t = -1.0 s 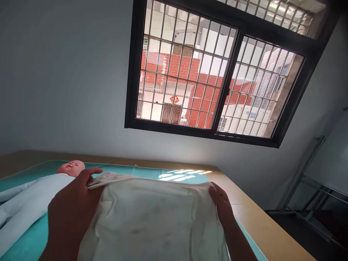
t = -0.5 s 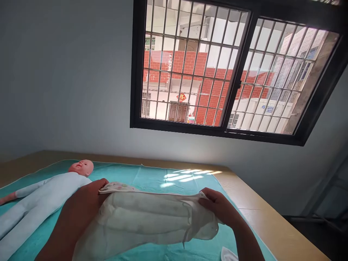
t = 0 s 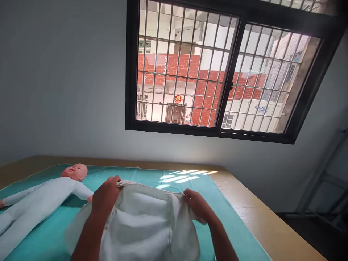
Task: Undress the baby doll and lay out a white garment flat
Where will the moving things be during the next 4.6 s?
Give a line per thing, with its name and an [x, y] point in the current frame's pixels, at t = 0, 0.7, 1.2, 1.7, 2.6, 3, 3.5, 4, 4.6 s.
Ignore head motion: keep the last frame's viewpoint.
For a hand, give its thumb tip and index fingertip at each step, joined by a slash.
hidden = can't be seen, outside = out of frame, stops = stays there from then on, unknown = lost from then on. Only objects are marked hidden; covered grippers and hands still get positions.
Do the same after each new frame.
left hand: [117, 188]/[119, 186] [152, 208]/[154, 200] [147, 202]/[148, 196] [147, 200]/[146, 194] [144, 195]/[146, 190] [150, 200]/[154, 192] [143, 196]/[142, 186] [144, 195]/[143, 189] [145, 196]/[143, 189]
right hand: [185, 197]/[184, 201] [179, 204]/[180, 209] [173, 195]/[173, 200] [174, 204]/[176, 206] [179, 189]/[176, 186] [149, 193]/[146, 192] [156, 199]/[160, 189] stops

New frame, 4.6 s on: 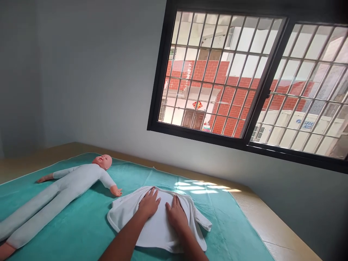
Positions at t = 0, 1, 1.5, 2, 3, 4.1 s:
right hand: [168, 203]/[175, 196] [162, 207]/[168, 196] [169, 202]/[164, 200] [163, 202]/[164, 193] [164, 200]/[169, 193] [167, 200]/[174, 193]

